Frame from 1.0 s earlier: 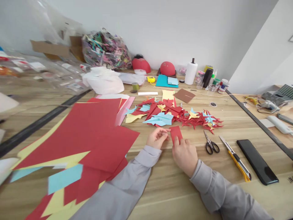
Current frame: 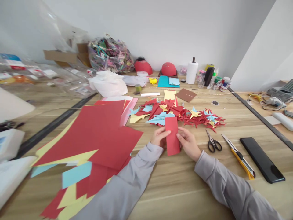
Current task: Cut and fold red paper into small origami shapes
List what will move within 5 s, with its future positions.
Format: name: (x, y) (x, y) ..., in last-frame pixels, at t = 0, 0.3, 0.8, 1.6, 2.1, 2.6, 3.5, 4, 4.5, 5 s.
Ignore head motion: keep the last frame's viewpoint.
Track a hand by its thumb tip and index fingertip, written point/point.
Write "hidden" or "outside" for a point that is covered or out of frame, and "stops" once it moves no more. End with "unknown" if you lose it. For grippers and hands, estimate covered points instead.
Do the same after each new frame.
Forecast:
small folded red paper sheet: (172, 136) (174, 135) (178, 140) (177, 140) (177, 142) (175, 144) (180, 147) stops
left hand: (172, 131)/(174, 128) (173, 127)/(178, 126) (180, 140)/(179, 126) (174, 129)/(178, 127) (173, 133)/(177, 128) unknown
right hand: (176, 135)/(175, 129) (178, 131)/(179, 126) (177, 133)/(179, 127) (182, 129)/(182, 129) (183, 129)/(186, 124) (182, 131)/(185, 128) (184, 132)/(180, 130) (184, 132)/(178, 131) (184, 133)/(177, 132) (182, 138)/(175, 139)

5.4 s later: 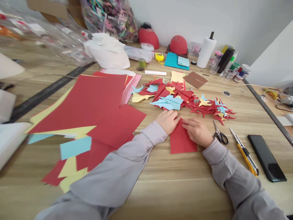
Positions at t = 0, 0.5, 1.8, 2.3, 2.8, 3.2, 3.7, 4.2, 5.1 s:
left hand: (180, 120)/(178, 120) (180, 120)/(178, 120) (180, 121)/(181, 118) (179, 120)/(179, 117) (180, 123)/(182, 121) (180, 125)/(181, 123) (182, 125)/(181, 125) (181, 126)/(183, 123) (181, 128)/(185, 121)
right hand: (188, 127)/(180, 127) (188, 129)/(180, 127) (187, 128)/(180, 127) (187, 128)/(180, 127) (187, 128)/(180, 127) (187, 128)/(181, 127) (188, 129)/(181, 127) (195, 134)/(188, 131) (187, 132)/(187, 124)

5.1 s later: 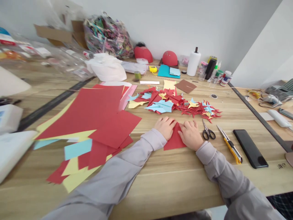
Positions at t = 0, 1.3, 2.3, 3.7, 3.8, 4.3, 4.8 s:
left hand: (173, 128)/(177, 122) (174, 129)/(177, 127) (173, 129)/(175, 128) (172, 128)/(177, 121) stops
right hand: (179, 131)/(179, 125) (177, 133)/(180, 128) (177, 126)/(176, 121) (176, 137)/(177, 128) (177, 136)/(178, 129) (178, 136)/(180, 131) (179, 133)/(180, 128)

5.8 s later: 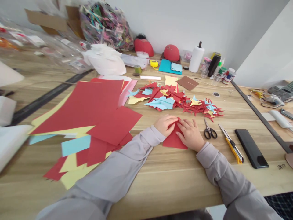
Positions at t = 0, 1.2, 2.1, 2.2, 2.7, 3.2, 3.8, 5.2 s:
left hand: (174, 124)/(179, 121) (175, 128)/(179, 129) (175, 128)/(178, 129) (175, 128)/(178, 130) (175, 128)/(177, 129) (175, 128)/(177, 128) (175, 129)/(176, 128) (167, 130)/(173, 128)
right hand: (177, 132)/(176, 124) (181, 129)/(178, 122) (181, 123)/(177, 119) stops

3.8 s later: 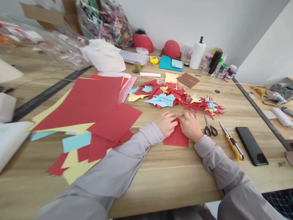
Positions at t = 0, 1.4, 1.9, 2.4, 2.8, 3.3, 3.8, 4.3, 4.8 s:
small folded red paper sheet: (177, 134) (176, 133) (176, 133) (180, 137) (180, 137) (180, 137) (176, 137) (174, 130) (168, 119)
left hand: (175, 126)/(176, 125) (168, 127)/(174, 125) (164, 130)/(167, 130) (173, 130)/(173, 122) (175, 131)/(174, 122) (173, 132)/(173, 126) (171, 132)/(171, 127) (174, 131)/(177, 125) (172, 128)/(180, 123)
right hand: (181, 121)/(178, 116) (181, 121)/(178, 117) (180, 121)/(178, 117) (180, 123)/(174, 119) (180, 124)/(174, 120) (180, 124)/(174, 119) (180, 124)/(179, 122) (182, 124)/(185, 125) (183, 130)/(182, 128)

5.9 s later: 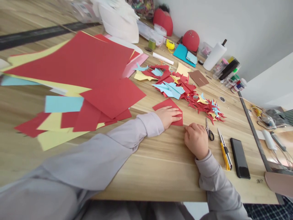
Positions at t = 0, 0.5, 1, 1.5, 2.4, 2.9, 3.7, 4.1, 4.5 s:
small folded red paper sheet: (170, 112) (175, 120) (184, 135) (182, 137) (177, 134) (180, 133) stops
left hand: (172, 121)/(181, 119) (177, 122)/(180, 119) (181, 125)/(182, 123) (179, 125)/(182, 122) (178, 121)/(182, 118) stops
right hand: (187, 130)/(184, 130) (190, 126)/(187, 121) (187, 125)/(184, 119) (184, 126)/(182, 120) (181, 128)/(180, 122) (191, 124)/(191, 127) (186, 123)/(191, 126) (190, 123)/(190, 124) (187, 123)/(188, 124)

